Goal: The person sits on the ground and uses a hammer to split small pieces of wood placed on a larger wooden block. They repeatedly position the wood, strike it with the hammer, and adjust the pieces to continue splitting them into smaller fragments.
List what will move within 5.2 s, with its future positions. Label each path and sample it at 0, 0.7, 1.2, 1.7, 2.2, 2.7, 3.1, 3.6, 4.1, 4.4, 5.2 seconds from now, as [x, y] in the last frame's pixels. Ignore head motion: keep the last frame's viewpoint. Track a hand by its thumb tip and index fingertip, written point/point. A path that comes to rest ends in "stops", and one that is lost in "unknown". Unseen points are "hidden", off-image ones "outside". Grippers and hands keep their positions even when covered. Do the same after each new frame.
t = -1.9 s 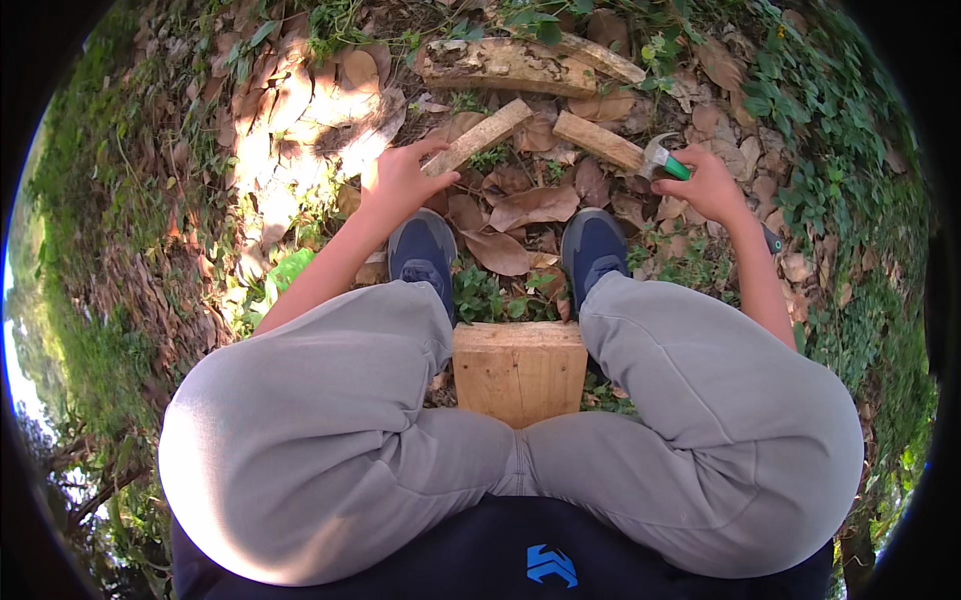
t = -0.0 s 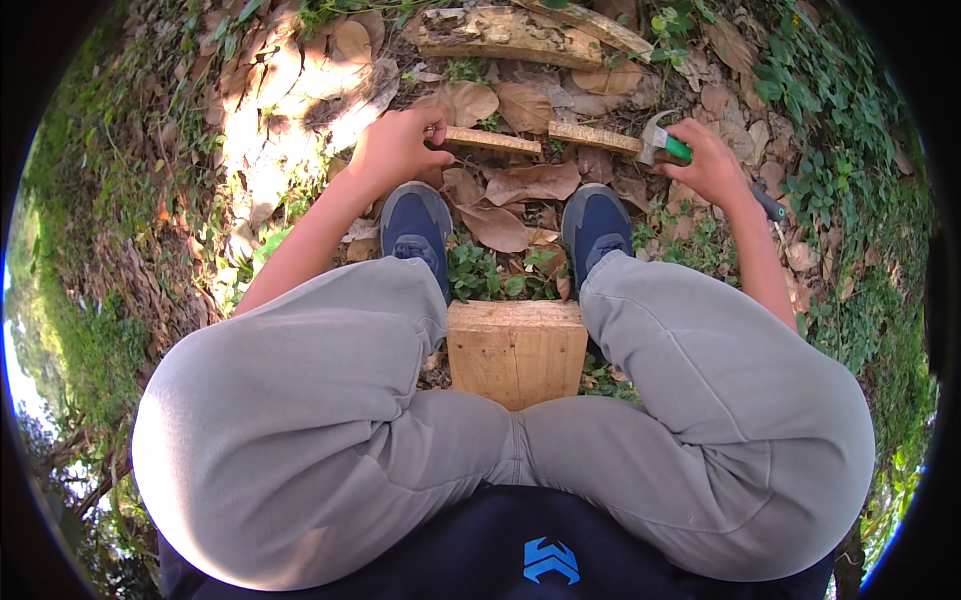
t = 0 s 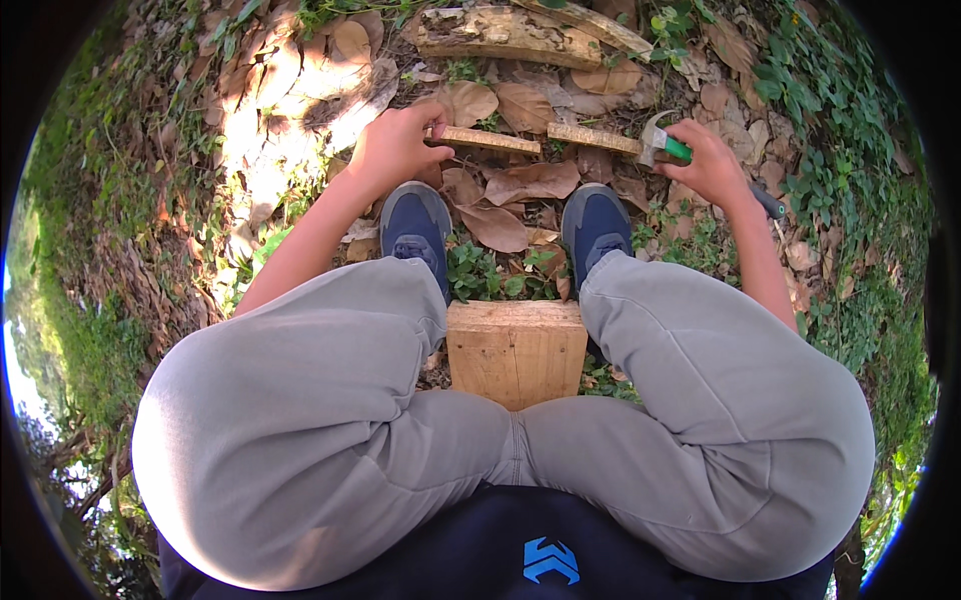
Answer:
claw hammer with green and black handle: [685, 153] [700, 135] [686, 126] [696, 135] [631, 95] [619, 114] [619, 114] [619, 114] [619, 114] [619, 114] [631, 130]
pale rough wooden stick: [483, 141] [486, 116] [503, 107] [491, 111] [357, 109] [336, 127] [340, 138] [325, 125] [290, 96] [384, 109] [444, 143]
tan wooden stick: [599, 138] [611, 120] [592, 100] [610, 130] [606, 121] stops
thick split log with dark bark: [508, 37] [508, 37] [508, 37] [508, 37] [508, 37] [495, 33] [511, 37] outside [479, 122] stops
left hand: [447, 153]/[433, 135] [444, 116]/[444, 105] [461, 119]/[463, 95] [448, 133]/[447, 102] [332, 156]/[317, 134] [323, 170]/[305, 169] [325, 181]/[309, 184] [308, 167]/[292, 156] [288, 149]/[267, 137] [340, 177]/[331, 148] [408, 180]/[399, 139]
right hand: [665, 166]/[668, 134] [679, 146]/[679, 125] [659, 137]/[663, 121] [678, 138]/[686, 128] [642, 100]/[633, 85] [543, 63]/[516, 39] [532, 55]/[488, 8] [541, 4]/outside [504, 42]/[506, 35] [613, 59]/[609, 58] [637, 138]/[634, 120]

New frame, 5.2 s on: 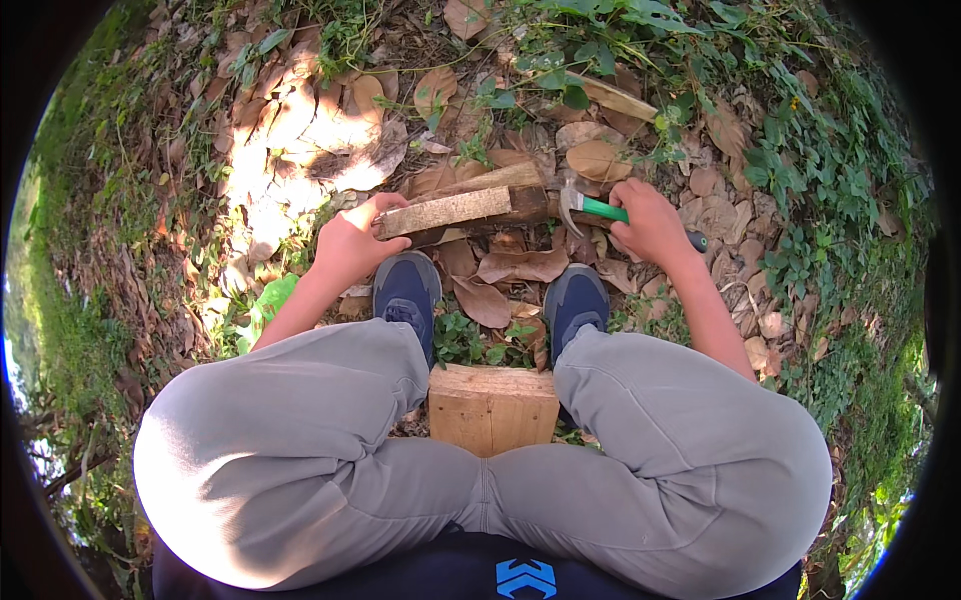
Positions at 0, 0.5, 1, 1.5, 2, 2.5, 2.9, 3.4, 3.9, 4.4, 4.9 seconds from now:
claw hammer with green and black handle: [619, 214] [622, 208] [620, 213] [620, 221] [649, 218] [661, 214] [657, 211] [652, 200] [587, 187] [534, 192] [545, 190]
pale rough wooden stick: [443, 211] [432, 210] [440, 207] [440, 209] [454, 208] [495, 181] [500, 189] [501, 185] [452, 196] stops
tan wooden stick: [598, 219] [589, 211] [582, 211] [580, 208] [637, 202] [636, 201] [631, 199] [591, 185] [506, 181] stops
left hand: [405, 245]/[401, 203] [379, 259]/[359, 229] [389, 223]/[382, 212] [394, 233]/[371, 205] [435, 226]/[433, 193] [470, 203]/[461, 171] [475, 209]/[468, 175] [472, 209]/[466, 175] [420, 192]/[406, 173] [401, 184]/[384, 202] [440, 222]/[430, 178]
right hand: [624, 219]/[623, 202] [605, 221]/[615, 197] [602, 223]/[611, 200] [606, 219]/[610, 200] [637, 220]/[636, 186] [650, 219]/[643, 185] [651, 215]/[637, 182] [636, 205]/[626, 168] [571, 200]/[558, 168] [522, 205]/[503, 179] [534, 207]/[517, 173]

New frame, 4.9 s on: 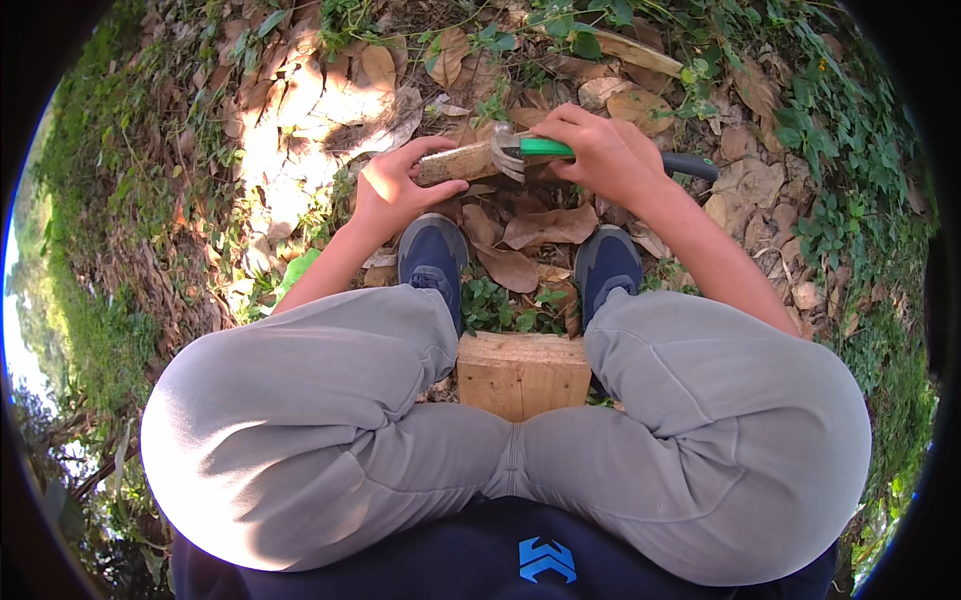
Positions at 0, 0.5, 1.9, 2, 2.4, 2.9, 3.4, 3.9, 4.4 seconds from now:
claw hammer with green and black handle: [571, 150] [564, 148] hidden hidden [823, 268] [688, 235] [686, 181] [651, 149] [635, 168]
left hand: [462, 187]/[449, 142] [462, 183]/[453, 144] [204, 132]/[211, 144] [200, 141]/[208, 143] [318, 160]/[323, 150] [379, 128]/[376, 128] [409, 124]/[404, 116] [530, 142]/[537, 125] [529, 145]/[534, 136]

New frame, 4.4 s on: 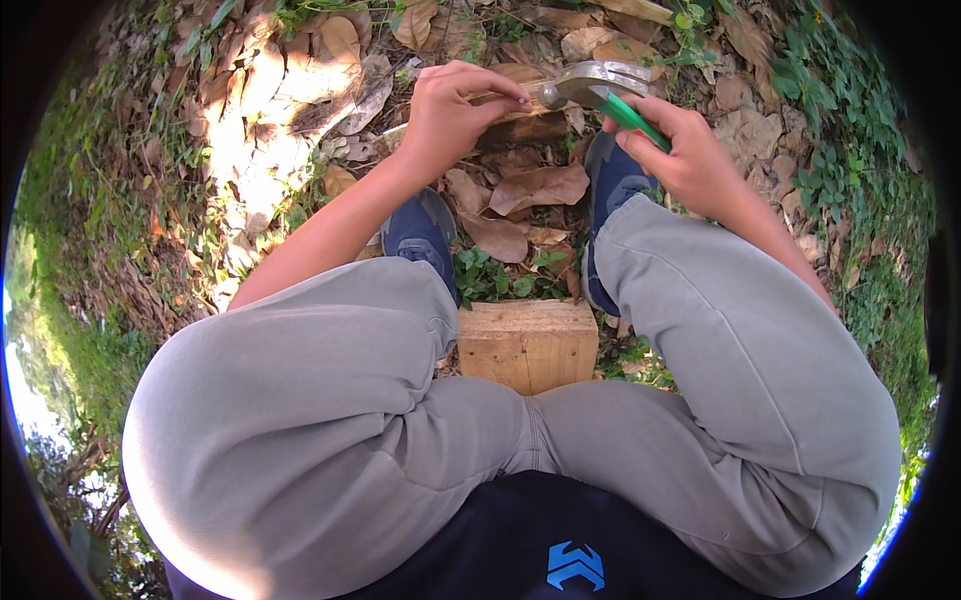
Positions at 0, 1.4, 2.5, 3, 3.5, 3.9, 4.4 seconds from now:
claw hammer with green and black handle: [631, 118] [730, 106] [627, 106] [628, 115] [613, 120] [663, 93] [653, 95]
tan wooden stick: [538, 102] [605, 93] [660, 96] stops
small metal nail: [524, 102] [417, 40] [548, 99] [541, 97] [542, 100] [545, 101] hidden
left hand: [512, 102]/[516, 91] [445, 46]/[435, 39] [548, 105]/[542, 94] [543, 106]/[536, 91] [541, 108]/[536, 90] [544, 111]/[539, 91] [520, 130]/[519, 76]
right hand: [624, 133]/[610, 124] [685, 128]/[687, 90] [630, 129]/[630, 103] [627, 133]/[618, 102] [621, 139]/[614, 108] [670, 127]/[668, 98] [665, 127]/[661, 96]

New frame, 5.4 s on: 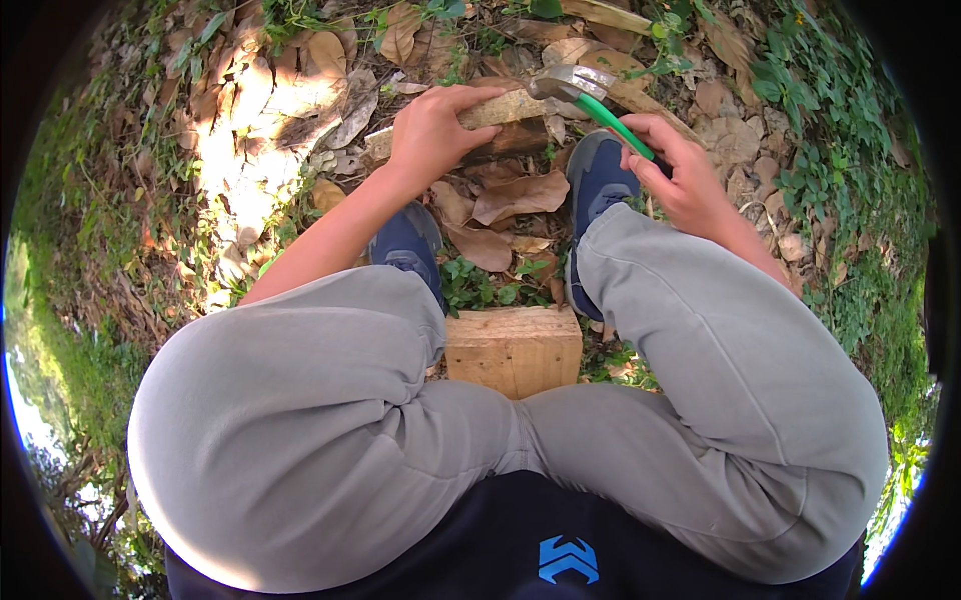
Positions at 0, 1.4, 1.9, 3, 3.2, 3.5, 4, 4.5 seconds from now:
claw hammer with green and black handle: [604, 115] [586, 132] [635, 122] hidden hidden hidden [879, 469] [870, 431]
pale rough wooden stick: [473, 115] [465, 111] [474, 93] [471, 89] [470, 92] [483, 101] [476, 98] [443, 110]
left hand: [493, 129]/[499, 92] [477, 127]/[478, 87] [462, 83]/[472, 68] [468, 81]/[473, 74] [465, 75]/[467, 72] [460, 63]/[469, 58] [440, 63]/[448, 57] [356, 68]/[366, 55]
right hand: [630, 155]/[617, 118] [607, 169]/[601, 134] [639, 157]/[637, 137] unknown

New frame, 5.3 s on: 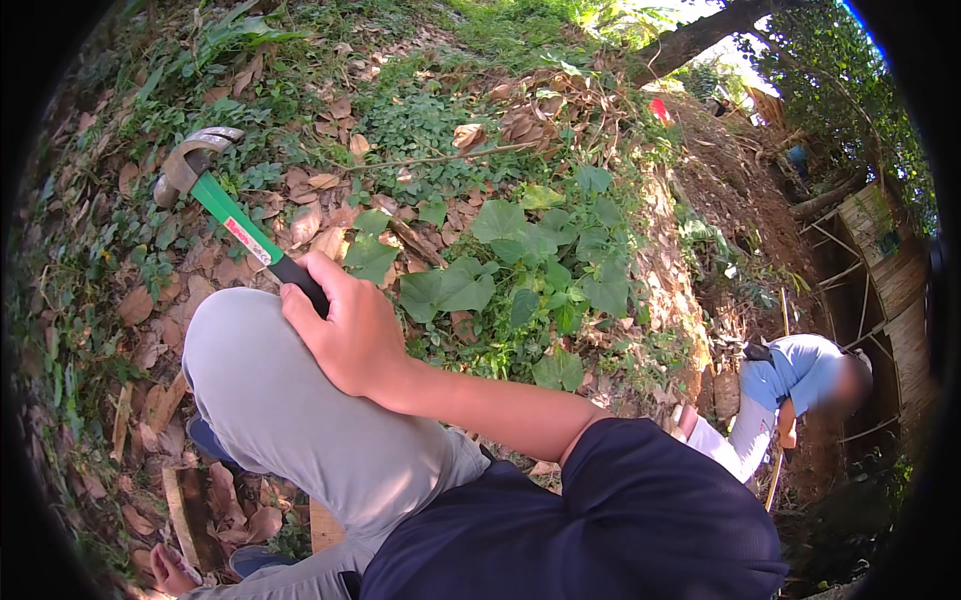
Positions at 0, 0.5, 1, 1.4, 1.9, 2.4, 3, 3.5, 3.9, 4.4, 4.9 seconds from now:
claw hammer with green and black handle: [245, 235] [319, 196] [378, 125] [351, 149] [361, 171] [673, 166] [700, 182] [718, 162] [710, 185] [692, 160] [578, 223]
left hand: [164, 552]/[157, 539] [171, 568]/[164, 556] outside unknown
right hand: [287, 294]/[300, 285] [319, 280]/[328, 277] [320, 164]/[328, 139] [308, 175]/[315, 163] [328, 176]/[332, 168] [635, 163]/[663, 109] [675, 170]/[668, 158] [704, 159]/[705, 161] [692, 167]/[690, 158] [673, 153]/[673, 136] [541, 240]/[542, 257]

